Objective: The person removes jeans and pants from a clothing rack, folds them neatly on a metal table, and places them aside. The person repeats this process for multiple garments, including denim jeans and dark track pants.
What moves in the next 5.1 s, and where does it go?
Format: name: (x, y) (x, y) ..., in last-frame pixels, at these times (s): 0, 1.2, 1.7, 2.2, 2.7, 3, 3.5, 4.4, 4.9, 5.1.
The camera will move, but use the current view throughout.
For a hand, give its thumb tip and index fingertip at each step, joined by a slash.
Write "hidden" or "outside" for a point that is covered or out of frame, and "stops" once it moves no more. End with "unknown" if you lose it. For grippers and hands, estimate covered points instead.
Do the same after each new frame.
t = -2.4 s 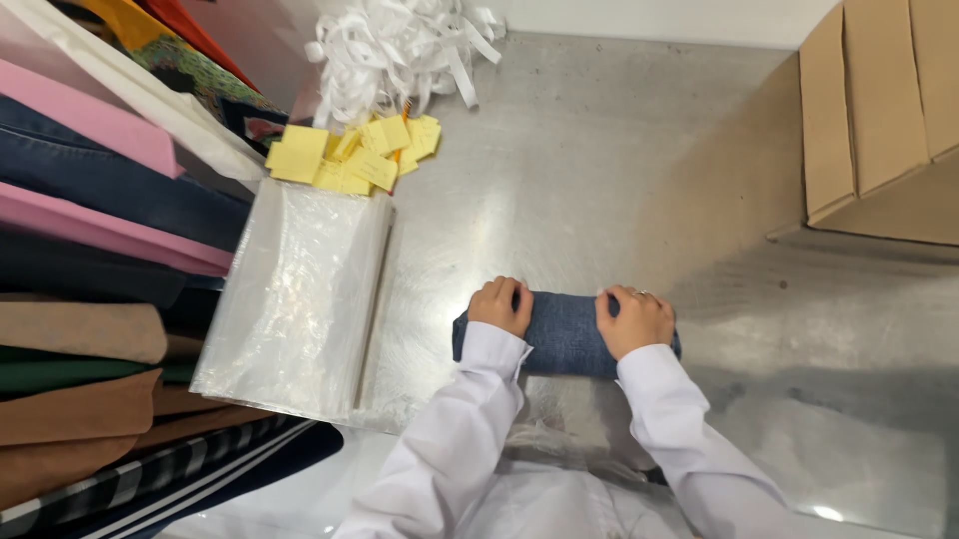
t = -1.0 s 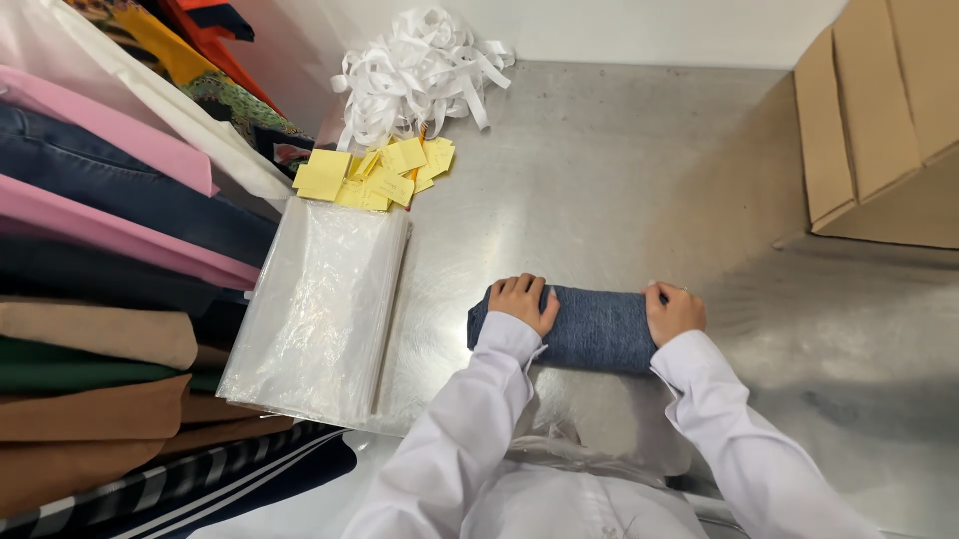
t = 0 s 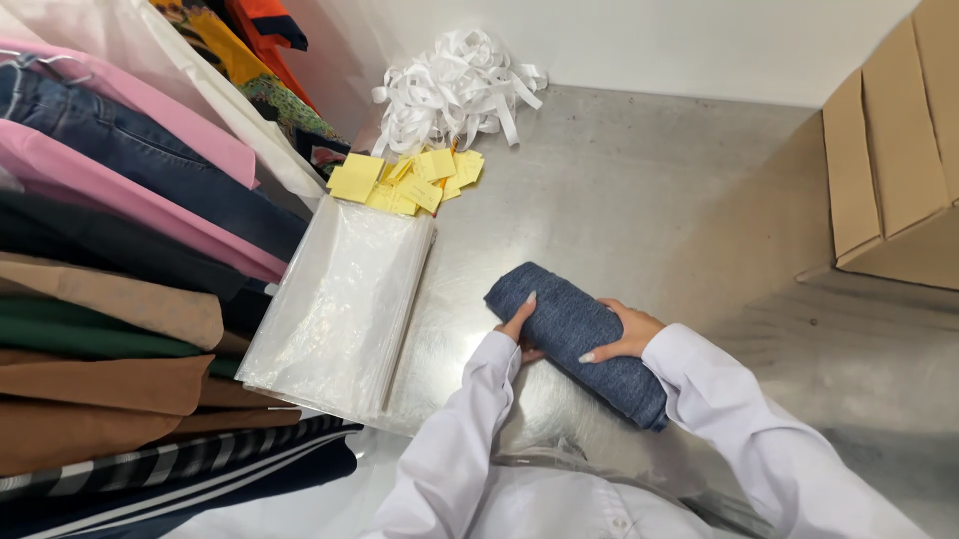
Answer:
rolled blue jeans: (577, 343) (600, 305) (645, 263) (701, 219) (767, 157) (780, 143) (773, 139) (787, 164) stops
left hand: (540, 296)/(518, 321) (624, 300)/(583, 311) (636, 268)/(619, 265) (649, 233)/(655, 235) (665, 194)/(676, 196) (662, 187)/(676, 193) (654, 196)/(668, 202) (537, 286)/(550, 282) (391, 402)/(407, 397) (303, 466)/(312, 460)
right hand: (580, 364)/(592, 302) (616, 382)/(645, 310) (631, 340)/(643, 293) (676, 287)/(695, 242) (734, 226)/(759, 184) (753, 212)/(776, 167) (736, 210)/(762, 163) (614, 289)/(618, 260) (453, 436)/(455, 416) (356, 522)/(358, 494)

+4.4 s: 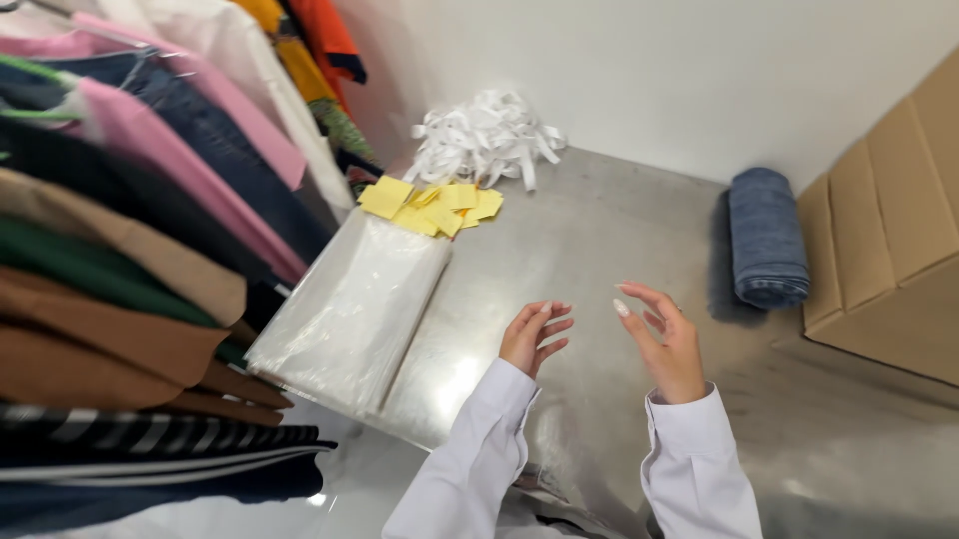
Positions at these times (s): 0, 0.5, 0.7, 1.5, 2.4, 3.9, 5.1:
left hand: (548, 306)/(559, 306) (409, 389)/(422, 387) (314, 441)/(323, 438) outside outside outside outside
right hand: (617, 310)/(621, 288) (470, 413)/(472, 399) (364, 491)/(369, 466) outside outside outside outside

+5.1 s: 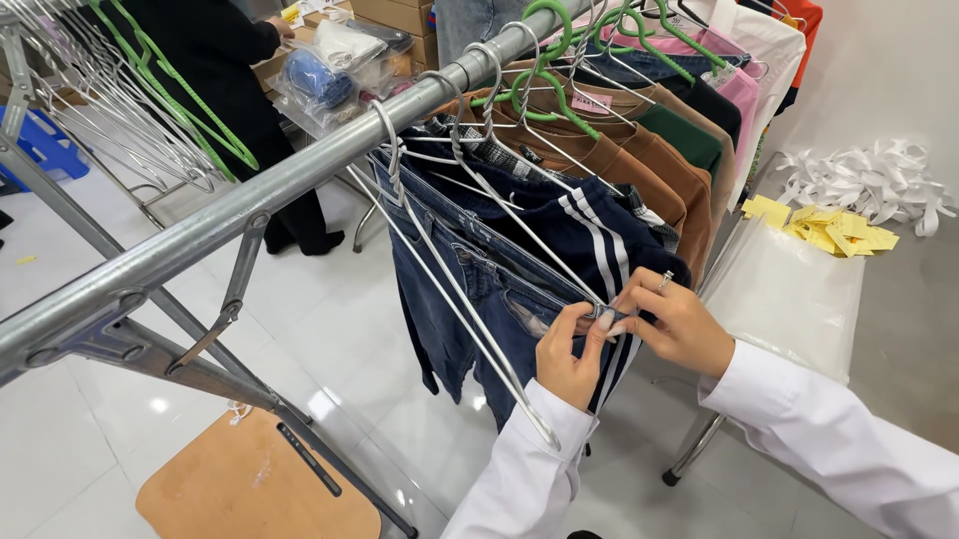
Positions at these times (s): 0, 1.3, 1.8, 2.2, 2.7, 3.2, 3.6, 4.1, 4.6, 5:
dark blue jeans with star patch: (479, 307) (466, 317) (462, 312) (458, 312) (502, 338) (585, 406) (630, 418) (756, 525) outside outside
left hand: (608, 315)/(599, 311) (601, 350)/(598, 309) (604, 342)/(602, 301) (607, 339)/(603, 299) (621, 356)/(623, 316) (610, 364)/(597, 323) (669, 380)/(687, 357) (739, 473)/(758, 428) (757, 433)/(760, 417) (825, 469)/(797, 436)
right hand: (611, 319)/(624, 318) (631, 298)/(642, 314) (639, 289)/(649, 315) (635, 288)/(649, 309) (644, 304)/(657, 311) (617, 327)/(611, 313) (686, 381)/(688, 378) (916, 496)/(931, 489) outside outside

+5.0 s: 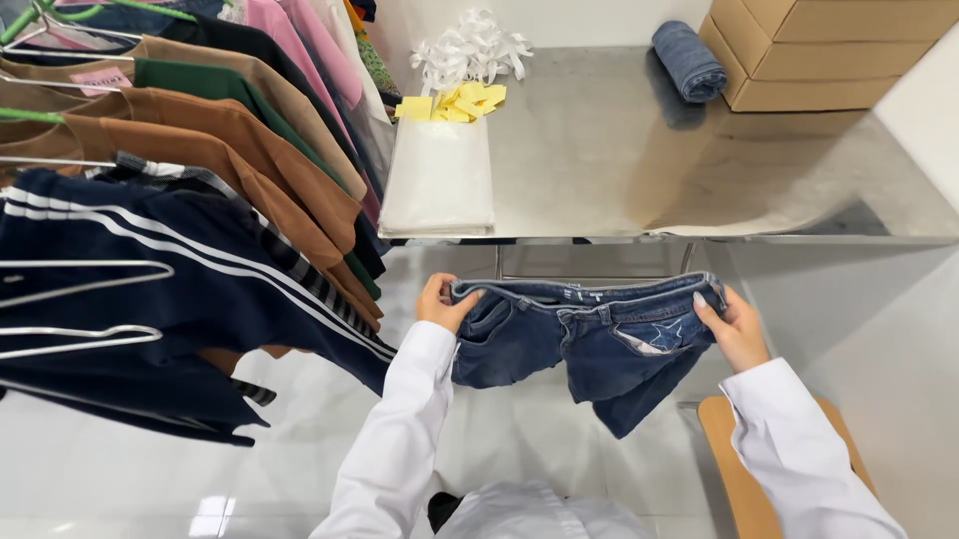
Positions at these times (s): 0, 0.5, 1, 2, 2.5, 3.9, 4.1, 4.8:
dark blue jeans with star patch: (584, 341) (602, 382) (607, 361) (657, 375) (576, 365) (620, 376) (618, 364) (616, 223)
left hand: (481, 296)/(457, 285) (516, 316)/(496, 306) (615, 286)/(589, 303) (594, 323)/(587, 310) (545, 285)/(533, 286) (616, 313)/(598, 294) (608, 308)/(589, 289) (608, 186)/(597, 195)
right hand: (691, 294)/(688, 294) (706, 318)/(706, 313) (634, 295)/(629, 286) (712, 302)/(705, 296) (625, 346)/(622, 308) (671, 308)/(671, 297) (667, 292)/(668, 285) (654, 183)/(658, 181)

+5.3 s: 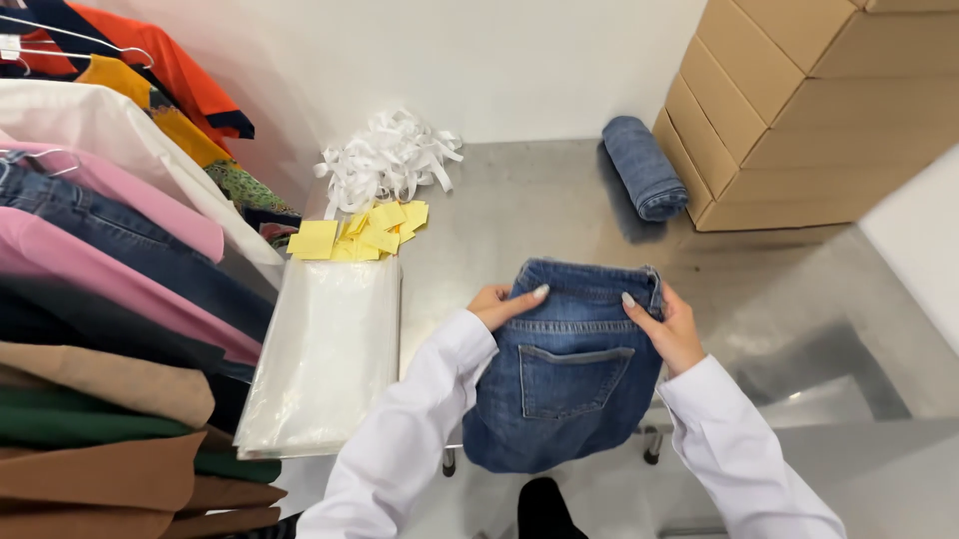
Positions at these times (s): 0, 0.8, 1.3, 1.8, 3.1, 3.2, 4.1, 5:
dark blue jeans with star patch: (566, 367) (560, 297) (551, 314) (543, 322) (547, 336) (547, 337) (558, 343) (562, 350)
left hand: (548, 300)/(539, 304) (532, 233)/(525, 215) (525, 255)/(523, 230) (511, 263)/(524, 249) (528, 299)/(520, 262) (524, 300)/(517, 269) (535, 280)/(531, 276) (534, 307)/(538, 299)
right hand: (622, 297)/(630, 283) (586, 224)/(589, 203) (570, 243)/(573, 216) (556, 260)/(554, 259) (554, 284)/(547, 261) (554, 282)/(546, 258) (575, 289)/(567, 278) (579, 323)/(567, 283)

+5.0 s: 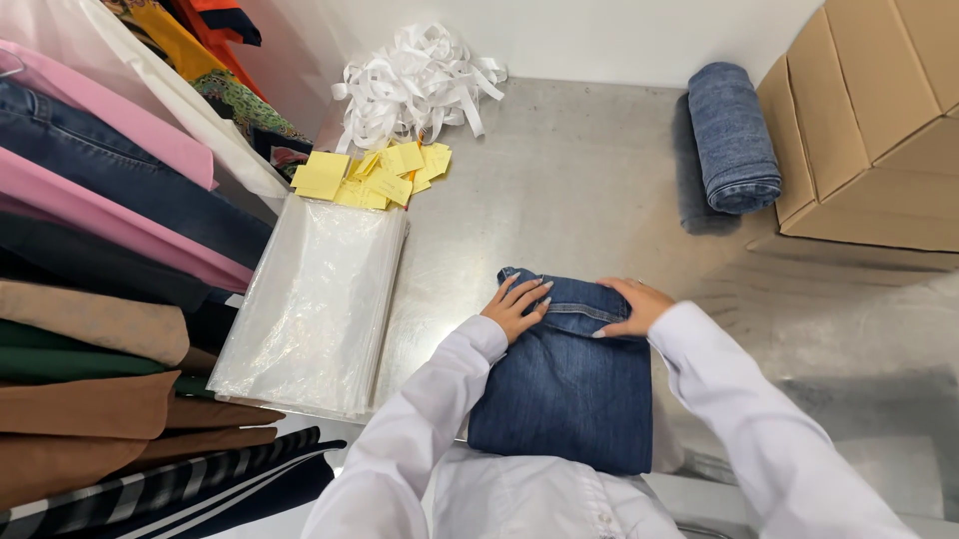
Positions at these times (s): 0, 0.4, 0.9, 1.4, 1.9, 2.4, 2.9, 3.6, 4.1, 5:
dark blue jeans with star patch: (569, 367) (564, 373) (567, 368) (563, 341) (566, 332) (566, 343) (564, 359) (559, 365) (562, 381) (558, 375)
left hand: (545, 311)/(551, 303) (550, 335)/(557, 281) (536, 337)/(561, 287) (539, 287)/(557, 236) (546, 272)/(550, 236) (536, 286)/(561, 243) (546, 328)/(552, 311) (545, 336)/(556, 289) (533, 352)/(552, 318) (504, 353)/(536, 302)
right hand: (598, 337)/(596, 281) (587, 341)/(583, 281) (590, 350)/(581, 290) (586, 284)/(582, 238) (574, 290)/(566, 241) (587, 293)/(580, 246) (596, 315)/(589, 271) (596, 322)/(586, 290) (581, 358)/(587, 303) (581, 363)/(583, 315)

